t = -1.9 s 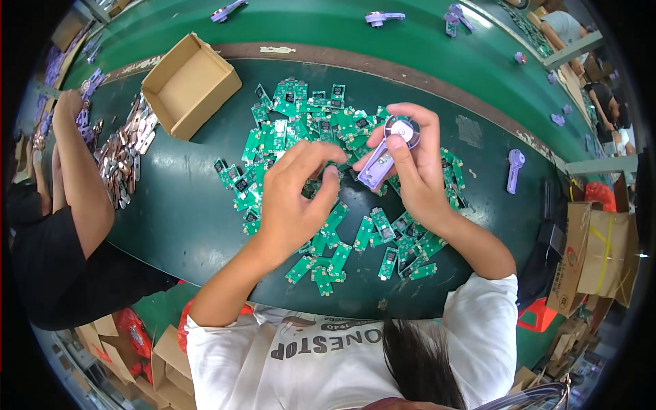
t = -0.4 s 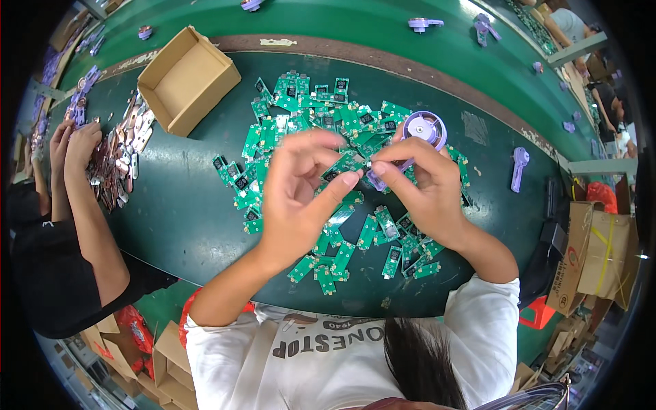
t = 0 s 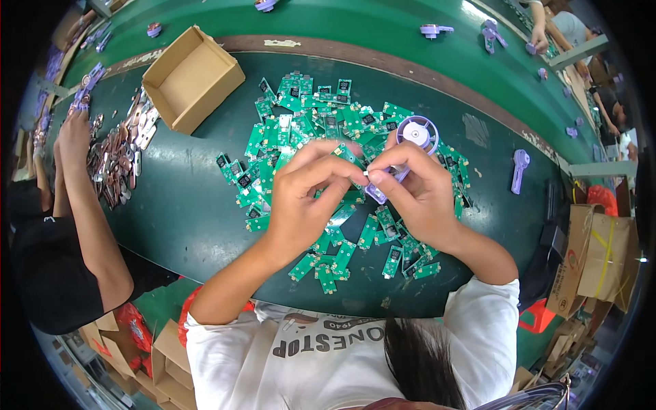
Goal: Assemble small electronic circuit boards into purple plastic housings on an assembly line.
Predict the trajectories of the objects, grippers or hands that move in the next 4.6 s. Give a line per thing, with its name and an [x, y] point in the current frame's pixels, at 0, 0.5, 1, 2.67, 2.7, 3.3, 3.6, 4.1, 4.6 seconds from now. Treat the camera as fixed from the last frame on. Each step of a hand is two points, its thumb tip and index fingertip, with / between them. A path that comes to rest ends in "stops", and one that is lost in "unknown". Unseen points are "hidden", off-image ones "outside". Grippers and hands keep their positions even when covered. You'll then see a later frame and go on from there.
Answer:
purple fan housing: [407, 150] [407, 156] [405, 158] [389, 171] [386, 175] [389, 166] [389, 170] stops
green circuit board: [351, 160] [354, 171] [354, 171] [362, 211] [361, 211] [347, 202] [346, 206] [350, 203] hidden
left hand: [349, 183]/[362, 173] [355, 178]/[349, 162] [355, 178]/[346, 169] [372, 199]/[357, 205] [370, 197]/[355, 204] [359, 182]/[361, 182] [364, 184]/[367, 183] [366, 184]/[369, 182] [373, 195]/[366, 151]
right hand: [373, 173]/[374, 171] [366, 179]/[370, 173] [361, 184]/[370, 178] [379, 184]/[374, 172] [378, 186]/[373, 175] [389, 182]/[377, 165] [387, 185]/[374, 166] [389, 177]/[376, 170] [389, 186]/[382, 175]

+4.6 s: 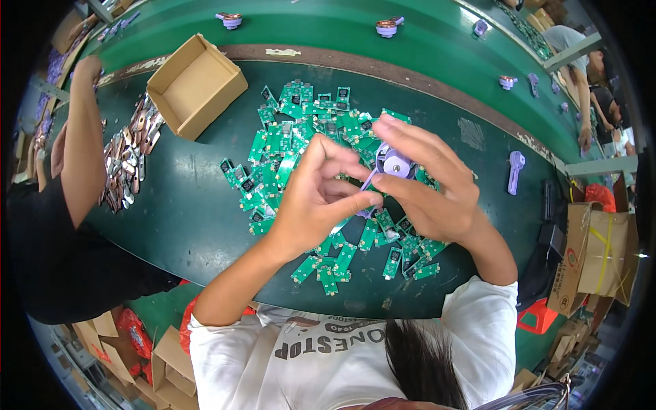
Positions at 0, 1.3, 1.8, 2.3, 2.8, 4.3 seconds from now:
purple fan housing: [384, 172] [456, 24] stops
purple fan housing: [388, 27] [388, 27] [418, 91] [405, 143] [407, 139] [395, 152]
left hand: [372, 195]/[365, 154] [353, 227]/[369, 217] [349, 216]/[358, 195] [362, 192]/[367, 182] [352, 183]/[356, 170] [356, 185]/[351, 180]
right hand: [387, 187]/[380, 176] [435, 50]/[420, 22] [422, 82]/[418, 65] [389, 167]/[384, 141] [377, 177]/[381, 172] [369, 181]/[374, 181]

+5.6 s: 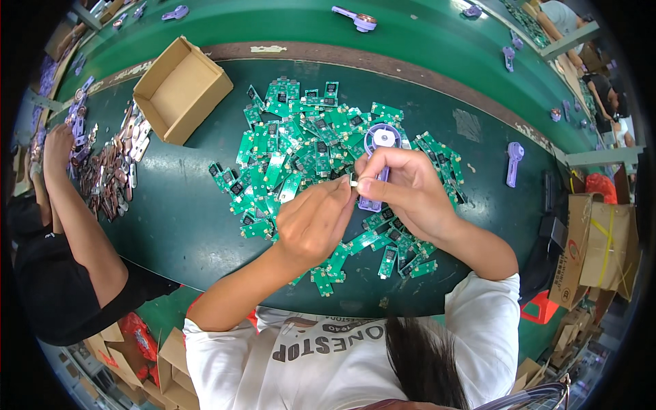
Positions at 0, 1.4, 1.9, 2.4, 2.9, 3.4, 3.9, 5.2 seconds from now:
purple fan housing: [378, 160] [367, 177] [369, 172] [374, 172] [370, 172] [364, 175] [376, 175] outside
purple fan housing: [357, 19] [357, 19] [357, 19] [357, 19] [357, 19] [357, 19] [357, 19] [384, 140]
green circuit board: [351, 180] [353, 213] [373, 201] [377, 204] [359, 191] [355, 193] hidden hidden
left hand: [347, 187]/[345, 180] [364, 199]/[354, 202] [360, 191]/[357, 193] [366, 197]/[365, 195] [356, 184]/[353, 184] [356, 187]/[354, 176] [358, 201]/[360, 182] [313, 164]/[323, 146]
right hand: [361, 188]/[364, 186] [374, 182]/[369, 176] [371, 174]/[372, 168] [381, 173]/[385, 176] [376, 195]/[379, 184] [381, 192]/[382, 181] [365, 205]/[365, 194] [399, 123]/[389, 124]

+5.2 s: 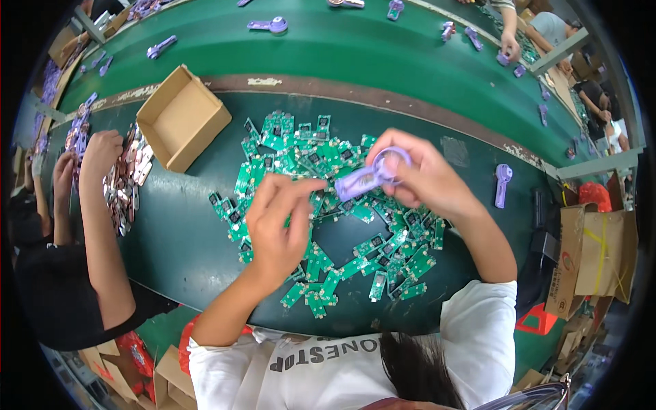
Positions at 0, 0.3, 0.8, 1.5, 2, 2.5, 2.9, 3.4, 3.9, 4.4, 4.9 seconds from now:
purple fan housing: [373, 175] [370, 192] [360, 193] [374, 182] [369, 184] [373, 191] [369, 193] [376, 189] [372, 189] [374, 189] [372, 208]
green circuit board: [330, 184] [335, 205] [336, 206] [338, 207] [339, 206] [336, 205] [334, 204] [338, 202] [341, 205] [341, 208] [346, 223]
left hand: [308, 196]/[317, 180] [348, 225]/[345, 206] [331, 216]/[327, 210] [334, 211]/[332, 194] [339, 214]/[333, 205] [333, 209]/[327, 206] [334, 209]/[327, 207] [334, 210]/[330, 205] [339, 215]/[334, 210] [338, 218]/[335, 207] [356, 234]/[348, 238]
right hand: [388, 158]/[379, 157] [363, 212]/[359, 168] [355, 208]/[343, 173] [355, 211]/[356, 207] [348, 209]/[349, 207] [347, 211]/[349, 210] [346, 211]/[345, 209] [348, 210]/[349, 208] [350, 208]/[351, 209] [351, 211]/[351, 209] [367, 222]/[354, 219]

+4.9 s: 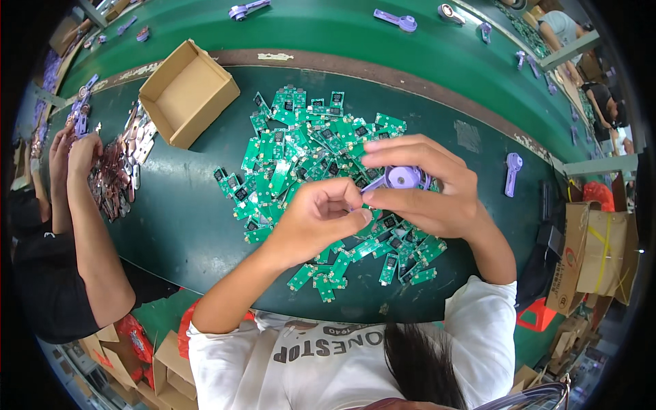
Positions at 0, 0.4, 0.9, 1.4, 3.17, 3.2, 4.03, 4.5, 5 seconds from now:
purple fan housing: [395, 181] [383, 191] [382, 201] [373, 194] [401, 7] stops
purple fan housing: [397, 19] [397, 19] [397, 19] [397, 19] [443, 43] [430, 50] [404, 169] [405, 170] [398, 170]
left hand: [372, 212]/[362, 216] [362, 203]/[353, 210] [368, 212]/[361, 212] [365, 206]/[363, 177] [342, 238]/[346, 232] [340, 232]/[344, 224] [364, 208]/[369, 195] [355, 197]/[355, 191] [358, 205]/[356, 183]
right hand: [384, 199]/[374, 194] [393, 202]/[382, 195] [387, 204]/[381, 194] [384, 202]/[386, 194] [455, 52]/[465, 37] [444, 61]/[451, 43] [393, 188]/[405, 153] [373, 197]/[365, 184] [378, 191]/[375, 188]

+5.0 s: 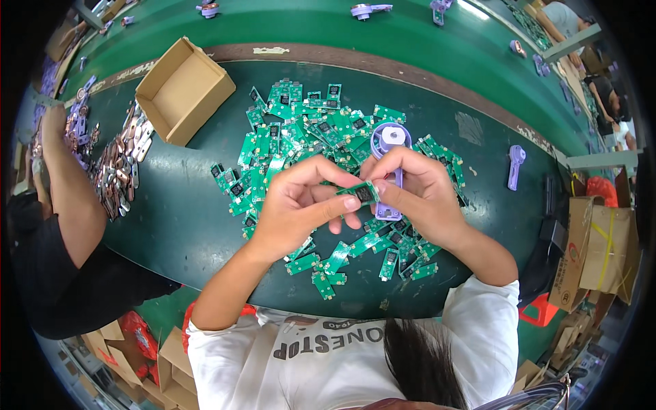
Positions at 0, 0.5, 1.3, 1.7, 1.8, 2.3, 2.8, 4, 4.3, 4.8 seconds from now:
purple fan housing: [390, 164] [393, 167] [394, 168] [392, 167] [394, 168] [389, 168] [383, 173] [372, 195] [372, 206] [371, 172]
green circuit board: [358, 195] [371, 193] [359, 182] [358, 182] [360, 183] [359, 187] [368, 224] [361, 211] [363, 224] [365, 211]
left hand: [353, 200]/[350, 178] [362, 201]/[363, 185] [351, 194]/[350, 184] [353, 193]/[351, 187] [354, 194]/[352, 187] [356, 198]/[354, 191] [361, 216]/[349, 218] [358, 212]/[344, 210] [363, 218]/[358, 183] [361, 218]/[350, 168]
right hand: [373, 186]/[371, 183] [383, 179]/[380, 179] [369, 192]/[372, 192] [368, 193]/[377, 193] [369, 192]/[375, 193] [363, 200]/[372, 197] [367, 194]/[360, 183] [388, 207]/[378, 197] [384, 217]/[381, 205] [374, 221]/[362, 208]

